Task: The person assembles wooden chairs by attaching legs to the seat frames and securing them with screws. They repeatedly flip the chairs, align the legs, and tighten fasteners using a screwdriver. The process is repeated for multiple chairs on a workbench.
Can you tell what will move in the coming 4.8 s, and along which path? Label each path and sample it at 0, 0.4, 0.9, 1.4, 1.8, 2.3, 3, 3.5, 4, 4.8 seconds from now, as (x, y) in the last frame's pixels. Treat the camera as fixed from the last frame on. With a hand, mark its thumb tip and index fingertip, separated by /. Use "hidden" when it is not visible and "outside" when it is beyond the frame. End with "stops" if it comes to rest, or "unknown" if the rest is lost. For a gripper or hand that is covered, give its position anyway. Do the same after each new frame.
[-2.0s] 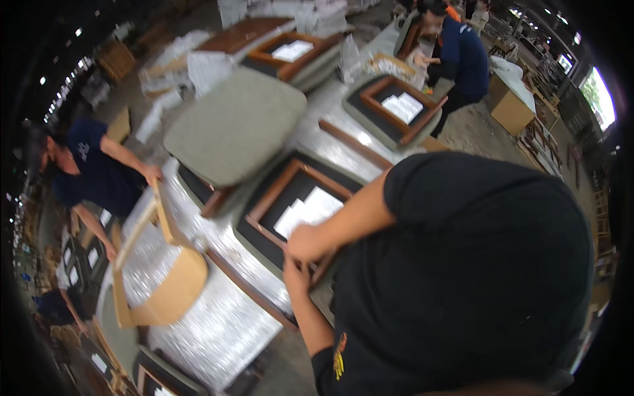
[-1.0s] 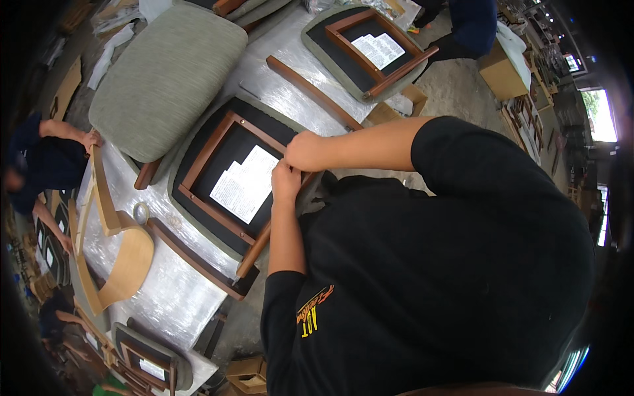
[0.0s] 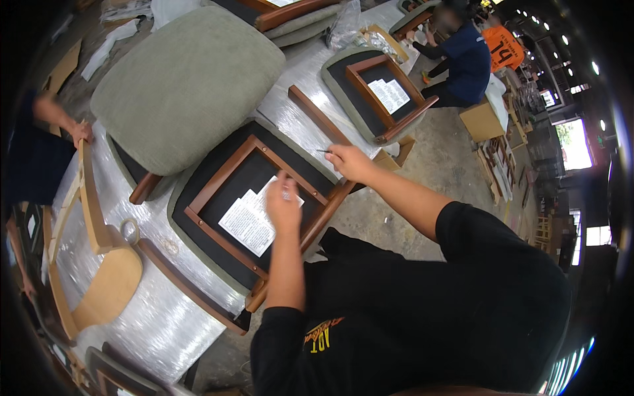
green cushioned seat with wooden frame: (253, 206) (262, 207) (268, 204) (263, 204) (261, 204) (247, 219) (258, 207) stops
dark wooden L-shaped leg piece: (319, 117) (319, 117) (319, 117) (372, 140) (392, 162) (365, 165) (345, 190) (355, 164) (359, 160) (363, 163)
dark wooden L-shaped leg piece: (190, 287) (190, 287) (190, 287) (190, 287) (190, 287) (190, 287) (190, 287) (189, 289) (210, 330) (237, 320)
black hex key: (324, 151) (310, 151) stops
left hand: (291, 181)/(282, 170) (206, 155)/(190, 175) (210, 161)/(186, 174) (249, 264)/(234, 263) (236, 274)/(223, 275) (218, 309)/(219, 313) (226, 304)/(230, 308) (226, 313)/(226, 322) (233, 327)/(213, 323) (257, 302)/(234, 301)
right hand: (325, 161)/(325, 156) (305, 250)/(301, 232) (313, 240)/(309, 238) (395, 175)/(400, 162) (383, 167)/(380, 154) (350, 171)/(346, 159) (342, 190)/(339, 170) (345, 180)/(341, 164) (346, 172)/(342, 162) (346, 183)/(343, 164)

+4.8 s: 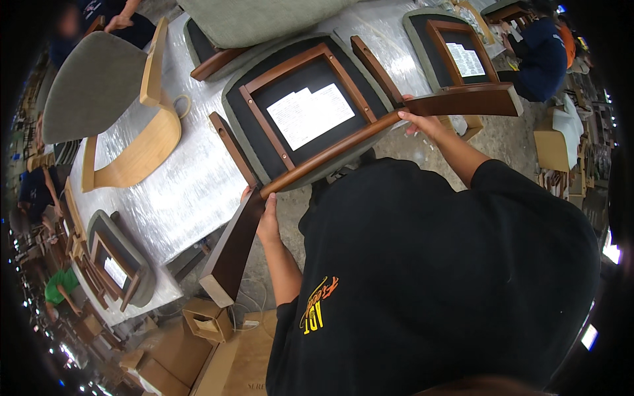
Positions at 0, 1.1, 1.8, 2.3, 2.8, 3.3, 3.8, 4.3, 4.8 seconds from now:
green cushioned seat with wooden frame: (307, 109) (307, 109) (337, 106) (505, 81) (463, 37) outside (455, 45) (443, 56) (442, 52)
green cushioned seat with wooden frame: (91, 87) (91, 87) (91, 87) (91, 87) (91, 87) (91, 87) (91, 87) (208, 27) (204, 23)
dark wooden L-shaped leg piece: (421, 102) (405, 78) (408, 84) stops
dark wooden L-shaped leg piece: (246, 203) (210, 202) (217, 159) stops
left hand: (273, 196)/(252, 187) (230, 225)/(224, 225) (233, 170)/(270, 189) (378, 19)/(399, 27) (389, 11)/(380, 10) outside (411, 45)/(400, 53) (272, 6)/outside (263, 24)/(247, 15)
right hand: (400, 112)/(403, 99) (415, 107)/(423, 96) (370, 107)/(379, 101) (568, 95)/(547, 86) (519, 51)/(510, 42) unknown

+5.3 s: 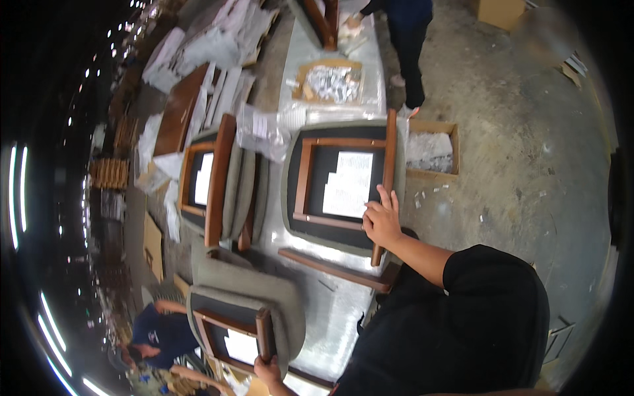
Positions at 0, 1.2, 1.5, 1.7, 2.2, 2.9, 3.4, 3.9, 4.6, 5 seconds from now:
green cushioned seat with wooden frame: (344, 185) (338, 206) stops
green cushioned seat with wooden frame: (236, 335) (316, 330) (321, 329) (322, 341) (324, 350) (315, 339) (320, 328) (313, 337) stops
green cushioned seat: (272, 292) (260, 280) (264, 277) (261, 293) (252, 321) (189, 342) (188, 352) (187, 362) (202, 298) (226, 291)
left hand: (277, 359)/(266, 358) (275, 383)/(276, 381) (270, 376)/(278, 363) (272, 384)/(278, 373) (275, 378)/(283, 368) (273, 375)/(277, 363) (269, 352)/(278, 342) (268, 372)/(269, 352) (193, 343)/(199, 337) (209, 334)/(214, 330)
right hand: (369, 218)/(370, 218) (287, 287)/(293, 268) (284, 282)/(292, 271) (285, 286)/(288, 279) (266, 313)/(265, 299) (137, 370)/(116, 347) unknown

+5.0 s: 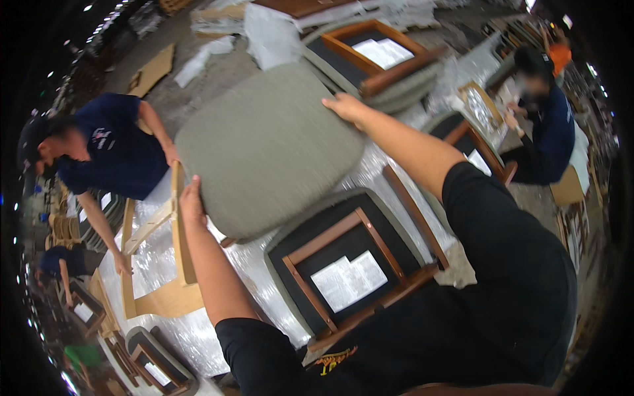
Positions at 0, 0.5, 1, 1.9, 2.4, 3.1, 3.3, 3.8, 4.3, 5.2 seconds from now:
black hex key: hidden hidden hidden hidden hidden hidden hidden (399, 217) (374, 220) hidden
silver hex key: hidden hidden (382, 197) (362, 215) (364, 210) (367, 208) (370, 171) (380, 181) stops
left hand: (196, 178)/(199, 181) (319, 297)/(292, 287) (311, 294)/(290, 284) (359, 245)/(352, 235) (365, 214)/(362, 210) (371, 213)/(347, 204) (370, 215)/(348, 206) (360, 231)/(343, 220) (365, 234)/(341, 217) (364, 228)/(361, 225)
right hand: (323, 101)/(335, 101) (359, 184)/(364, 181) (385, 192)/(383, 190) (365, 225)/(366, 220) (374, 221)/(377, 213) (369, 210)/(376, 205) (371, 183)/(378, 183) (407, 226)/(410, 223) (388, 225)/(389, 223) (370, 231)/(364, 225)

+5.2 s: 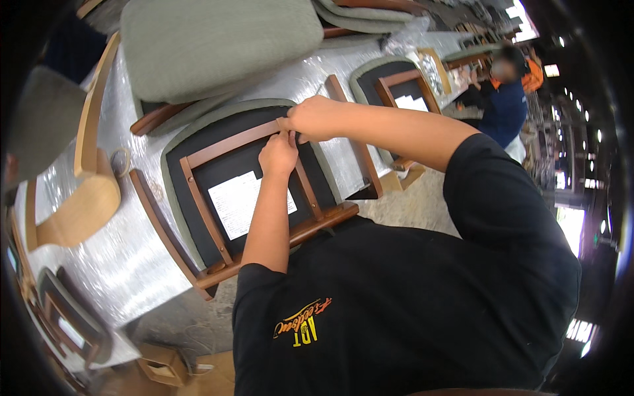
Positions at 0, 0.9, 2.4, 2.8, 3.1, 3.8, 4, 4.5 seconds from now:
black hex key: hidden (299, 132) (290, 136) (294, 135) (297, 134) (297, 133) (298, 133) (311, 146)
left hand: (291, 135)/(287, 133) (291, 136)/(288, 127) (307, 162)/(287, 151) (306, 161)/(287, 150) (307, 161)/(288, 149) (306, 158)/(289, 149) (315, 152)/(317, 156) (308, 150)/(319, 152)
right hand: (300, 134)/(294, 127) (306, 133)/(296, 128) (300, 137)/(298, 134) (300, 138)/(301, 134) (304, 136)/(302, 132) (303, 136)/(302, 133) (297, 135)/(305, 136) (292, 136)/(304, 138)

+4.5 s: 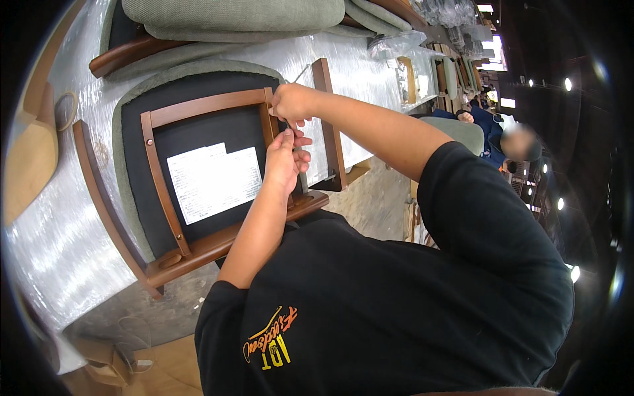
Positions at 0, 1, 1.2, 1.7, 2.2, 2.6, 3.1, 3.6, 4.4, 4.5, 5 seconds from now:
black hex key: (289, 127) (257, 106) (262, 108) (275, 120) (249, 110) (256, 97) (282, 64) (289, 186) (288, 179) (291, 177) (283, 166)
left hand: (289, 130)/(299, 135) (250, 96)/(249, 111) (261, 88)/(250, 93) (293, 133)/(286, 134) (246, 116)/(234, 118) (240, 87)/(240, 77) (260, 191)/(248, 184) (272, 223)/(261, 207) (289, 181)/(292, 178) (292, 180)/(293, 176) (276, 186)/(271, 170)
right hand: (273, 111)/(284, 116) (264, 102)/(278, 122) (268, 102)/(271, 119) (301, 97)/(298, 102) (265, 173)/(271, 167) (271, 116)/(278, 115) (279, 78)/(280, 92) (290, 187)/(296, 195) (294, 179)/(296, 190) (301, 189)/(299, 188) (283, 179)/(286, 176)

